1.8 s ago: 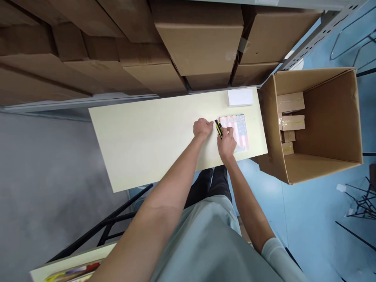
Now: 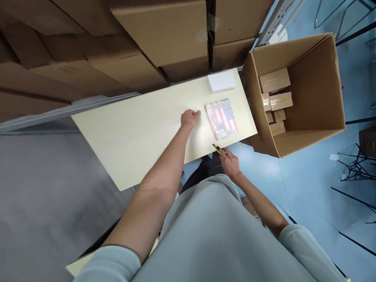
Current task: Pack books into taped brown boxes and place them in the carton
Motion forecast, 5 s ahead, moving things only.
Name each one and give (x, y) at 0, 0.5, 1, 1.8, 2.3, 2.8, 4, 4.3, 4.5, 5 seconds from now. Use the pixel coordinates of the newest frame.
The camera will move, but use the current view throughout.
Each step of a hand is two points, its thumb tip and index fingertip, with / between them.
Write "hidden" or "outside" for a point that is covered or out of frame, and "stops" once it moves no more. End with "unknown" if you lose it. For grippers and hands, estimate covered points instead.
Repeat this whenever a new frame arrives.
slim yellow and black utility knife: (219, 150) (226, 122) outside outside stops
wrapped book with stars and stripes cover: (222, 119) (222, 119) (222, 119) (222, 119) (224, 118) (202, 117) (127, 158) (134, 156) (123, 158) (126, 158)
left hand: (201, 113)/(197, 109) (195, 106)/(197, 101) outside (211, 132)/(210, 129) (220, 130)/(219, 130) unknown
right hand: (224, 156)/(220, 152) (229, 127)/(226, 120) outside (228, 111)/(228, 109) (225, 117)/(228, 118) (207, 118)/(206, 117) (139, 154)/(148, 142) (149, 146)/(158, 132) (130, 154)/(141, 147) (132, 150)/(148, 144)

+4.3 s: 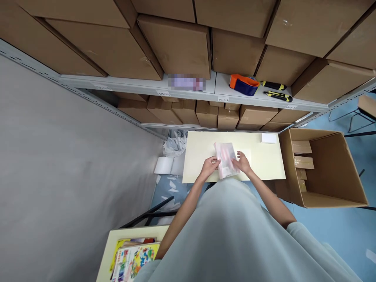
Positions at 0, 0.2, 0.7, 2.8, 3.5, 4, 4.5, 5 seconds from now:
wrapped book with stars and stripes cover: (226, 160) (223, 159) (228, 160) (197, 144) stops
left hand: (223, 159)/(221, 161) (226, 161)/(223, 160) (227, 161)/(222, 154) (191, 145)/(189, 144) (172, 208)/(169, 202) outside unknown
right hand: (230, 158)/(234, 153) (225, 159)/(227, 157) (233, 156)/(233, 157) (203, 144)/(205, 142) (186, 191)/(185, 184) outside unknown

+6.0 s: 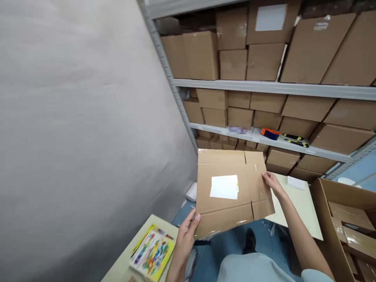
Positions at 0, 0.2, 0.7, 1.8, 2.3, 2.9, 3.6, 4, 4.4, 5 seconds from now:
small brown cardboard box with white label: (232, 192) (254, 178) (265, 181) (267, 179) (269, 176) (273, 174) (269, 175) (269, 173) (269, 174) (267, 178)
left hand: (198, 214)/(201, 208) (228, 184)/(224, 182) (242, 169)/(241, 168) (249, 174)/(251, 171) (256, 163)/(254, 163) (256, 161)/(255, 161) (252, 165)/(252, 165) (255, 164)/(254, 164) (259, 170)/(262, 171) (261, 177)/(260, 172)
right hand: (261, 172)/(261, 172) (285, 174)/(284, 174) (296, 185)/(294, 186) (283, 182)/(283, 180) (291, 180)/(294, 191) (303, 179)/(307, 184) (295, 178)/(296, 183) (291, 173)/(292, 179) (290, 174)/(291, 179) (279, 180)/(279, 180)

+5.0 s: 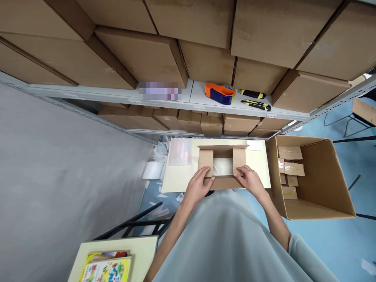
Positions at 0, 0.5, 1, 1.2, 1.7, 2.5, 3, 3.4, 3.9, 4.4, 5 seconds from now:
orange and blue tape dispenser: (220, 94) (220, 94) (220, 94) (220, 94) (220, 94) (220, 94) (214, 92) (215, 92) (232, 136) (225, 163) (224, 174)
left hand: (212, 177)/(212, 168) (212, 158)/(196, 144) (207, 167)/(203, 160) (204, 162)/(203, 160) (204, 159)/(201, 157) (207, 146)/(208, 138) (212, 101)/(214, 97) (212, 110)/(215, 104) (223, 151)/(223, 142) (206, 161)/(205, 153) (206, 169)/(209, 167)
right hand: (235, 174)/(235, 171) (236, 169)/(241, 157) (238, 167)/(241, 152) (240, 163)/(240, 156) (241, 158)/(241, 155) (234, 143)/(234, 137) (215, 100)/(218, 95) (217, 102)/(218, 96) (227, 144)/(225, 139) (223, 174)/(224, 166) (225, 187)/(232, 184)

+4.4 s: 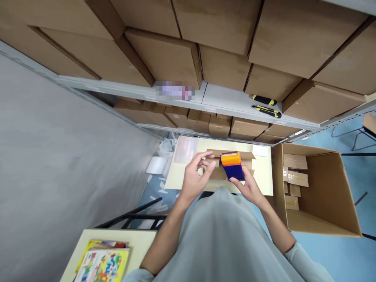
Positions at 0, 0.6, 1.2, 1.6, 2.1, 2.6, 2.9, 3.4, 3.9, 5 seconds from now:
orange and blue tape dispenser: (233, 166) (230, 177) (226, 178) (236, 174) (237, 156) (233, 158) (234, 161) (234, 164) (235, 166) (264, 165)
left hand: (216, 163)/(215, 155) (216, 170)/(217, 169) (211, 169)/(210, 171) (185, 162)/(186, 165) (192, 162)/(192, 167) (196, 160)/(193, 165) (197, 162)/(194, 166) (200, 164)/(198, 167) (204, 165)/(200, 160) (228, 177)/(217, 153)
right hand: (230, 177)/(231, 169) (232, 191)/(238, 188) (226, 189)/(232, 183) (234, 184)/(244, 182) (232, 162)/(242, 162) (230, 163)/(242, 164) (233, 167)/(241, 167) (232, 170)/(241, 170) (232, 172)/(243, 170) (261, 171)/(268, 172)

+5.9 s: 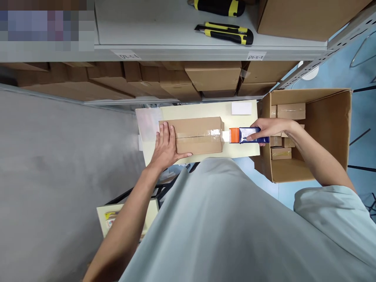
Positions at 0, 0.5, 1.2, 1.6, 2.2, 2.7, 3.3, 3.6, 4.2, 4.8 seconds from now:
orange and blue tape dispenser: (248, 135) (246, 136) (244, 135) (220, 95) (144, 16) (140, 15) (143, 17) stops
right hand: (245, 144)/(256, 143) (245, 144)/(252, 142) (239, 140)/(247, 138) (216, 112)/(221, 106) (137, 23)/(141, 17) (154, 34)/(152, 4) (225, 143)/(230, 124) (217, 140)/(223, 126) (221, 136)/(231, 123) (200, 136)/(224, 121)

